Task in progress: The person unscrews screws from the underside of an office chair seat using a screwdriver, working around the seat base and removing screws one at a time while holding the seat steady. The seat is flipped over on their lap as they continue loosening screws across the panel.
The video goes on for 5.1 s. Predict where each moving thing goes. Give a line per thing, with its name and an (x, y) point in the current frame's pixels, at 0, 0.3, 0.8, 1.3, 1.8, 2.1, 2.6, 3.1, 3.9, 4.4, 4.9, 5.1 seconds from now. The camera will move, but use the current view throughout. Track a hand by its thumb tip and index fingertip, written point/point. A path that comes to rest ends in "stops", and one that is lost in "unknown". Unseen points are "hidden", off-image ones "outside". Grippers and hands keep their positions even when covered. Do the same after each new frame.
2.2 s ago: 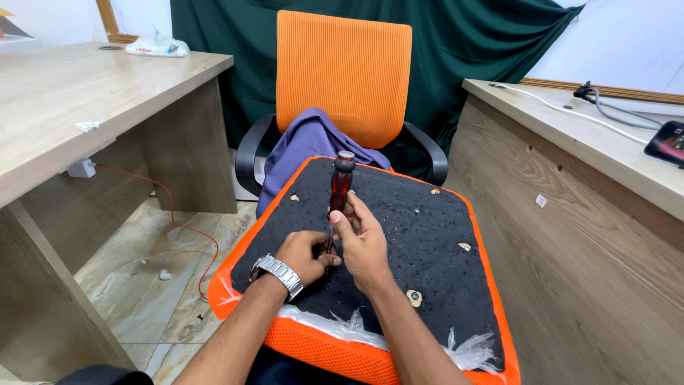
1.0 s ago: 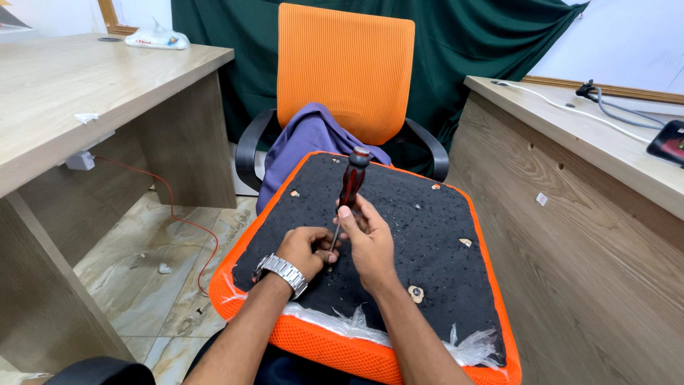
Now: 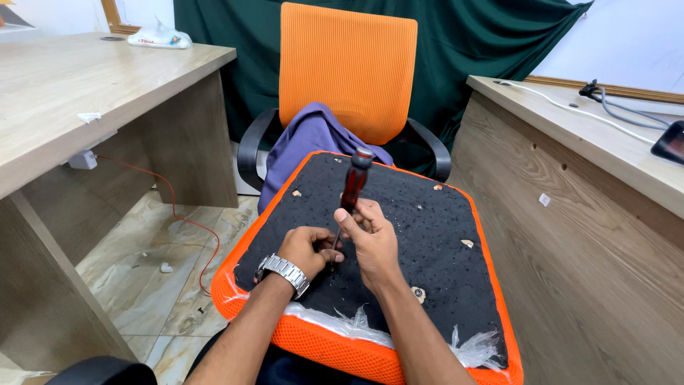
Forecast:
right hand: (339, 214)/(339, 198) (345, 211)/(340, 196) (346, 211)/(346, 192) (344, 212)/(342, 195) (343, 210)/(343, 196) (344, 212)/(341, 197) (350, 209)/(343, 196) (353, 206)/(342, 197) (332, 222)/(340, 202) stops

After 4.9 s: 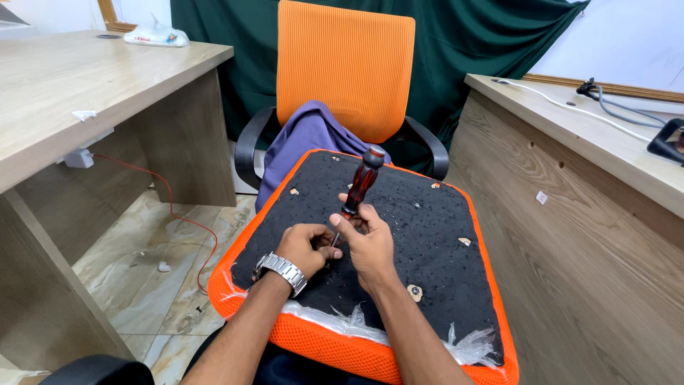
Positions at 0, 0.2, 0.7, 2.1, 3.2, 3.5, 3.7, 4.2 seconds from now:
right hand: (332, 219)/(339, 198) (335, 219)/(341, 194) (337, 218)/(342, 194) (335, 219)/(340, 197) (334, 214)/(342, 190) (335, 204)/(347, 186) (338, 204)/(346, 181) (348, 203)/(343, 191)

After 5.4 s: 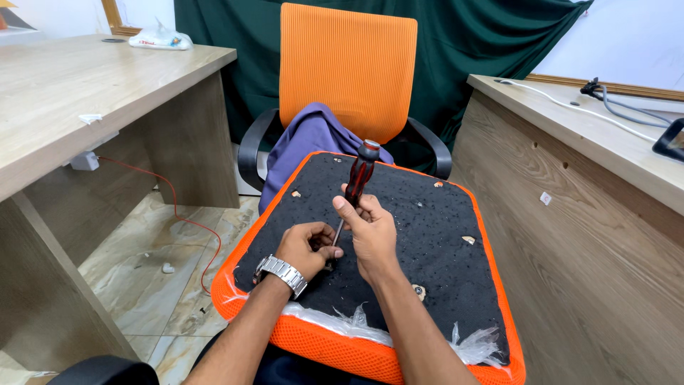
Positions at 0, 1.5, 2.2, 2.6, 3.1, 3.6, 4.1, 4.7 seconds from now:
red and black handled screwdriver: (353, 195) (353, 192) (347, 193) (340, 193) (350, 196) (359, 198) (366, 194) (357, 194)
right hand: (337, 199)/(339, 191) (345, 209)/(344, 195) (335, 215)/(341, 193) (336, 218)/(341, 197) (336, 219)/(342, 202) (340, 213)/(344, 199) (356, 199)/(357, 186) (358, 195)/(361, 175)

